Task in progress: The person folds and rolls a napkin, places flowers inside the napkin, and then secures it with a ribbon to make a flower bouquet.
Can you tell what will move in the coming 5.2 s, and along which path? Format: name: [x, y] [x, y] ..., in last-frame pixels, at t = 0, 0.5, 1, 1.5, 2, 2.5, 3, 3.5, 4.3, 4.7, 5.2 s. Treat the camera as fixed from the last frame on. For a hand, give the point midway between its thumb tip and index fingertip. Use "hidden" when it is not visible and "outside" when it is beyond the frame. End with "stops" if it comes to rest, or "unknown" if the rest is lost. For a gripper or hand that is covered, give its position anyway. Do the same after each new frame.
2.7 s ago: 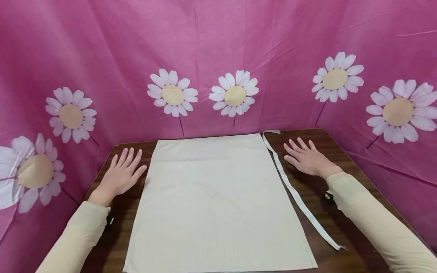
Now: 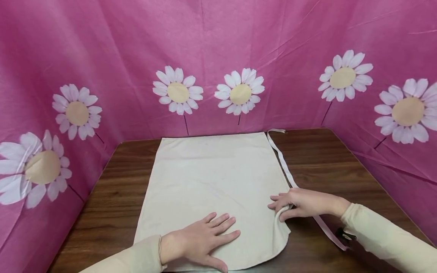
cream cloth napkin: [217, 195] [215, 195] [212, 192] [210, 188] [208, 187] [207, 185] [206, 184] [206, 185] [208, 190] [202, 187] [196, 183]
left hand: [237, 255] [240, 237] [242, 204] [238, 205] [236, 200] [236, 195] [238, 192] [236, 190] [229, 170] [218, 159] [201, 141]
right hand: [285, 222] [274, 202] [261, 190] [257, 188] [255, 187] [253, 184] [250, 181] [249, 181] [252, 166] [258, 161] [260, 150]

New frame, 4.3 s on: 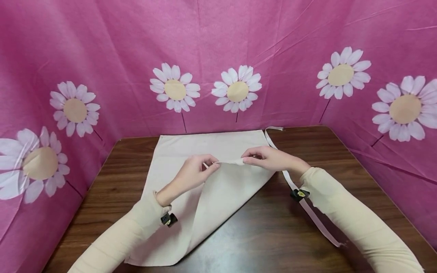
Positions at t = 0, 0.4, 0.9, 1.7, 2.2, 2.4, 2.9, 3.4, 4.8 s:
cream cloth napkin: [203, 187] [198, 184] [193, 180] [189, 173] [185, 172] stops
left hand: [224, 168] [213, 156] [197, 138] [173, 138] [166, 137] [164, 140] [164, 147] [164, 136] [163, 138]
right hand: [248, 163] [253, 158] [256, 147] [262, 139] [260, 135] [260, 135] [261, 134] [262, 130] [259, 131]

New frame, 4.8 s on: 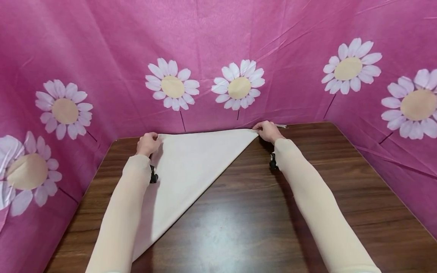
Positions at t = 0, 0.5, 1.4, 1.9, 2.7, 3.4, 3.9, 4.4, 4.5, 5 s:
left hand: [160, 137] [158, 136] [158, 138] [159, 138] [163, 135] [182, 197] [186, 207] [184, 200] stops
right hand: [261, 129] [263, 127] [267, 127] [267, 126] [271, 123] [226, 176] [195, 185] unknown

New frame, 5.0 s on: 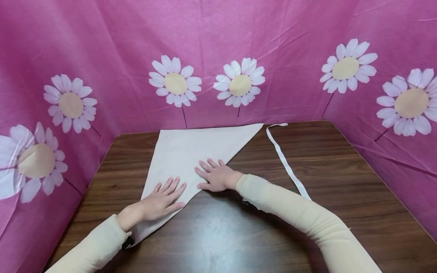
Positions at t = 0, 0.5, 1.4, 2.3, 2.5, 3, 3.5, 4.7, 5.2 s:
right hand: [199, 178] [209, 169] [233, 146] [250, 135] [253, 134] [255, 134] [256, 134] [225, 160] [211, 168]

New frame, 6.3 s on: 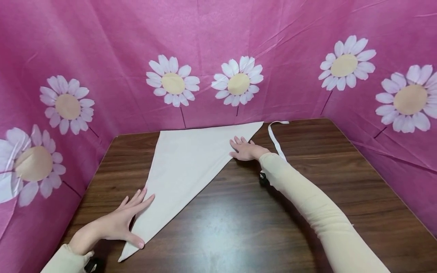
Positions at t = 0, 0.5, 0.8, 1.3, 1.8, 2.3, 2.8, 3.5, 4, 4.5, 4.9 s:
cream cloth napkin: [184, 168] [184, 168] [190, 167] [191, 167] [192, 164] stops
left hand: [151, 222] [147, 212] [153, 208] [153, 223] [152, 224] [145, 242] [148, 236] [147, 227] [147, 229] [148, 229] [151, 230]

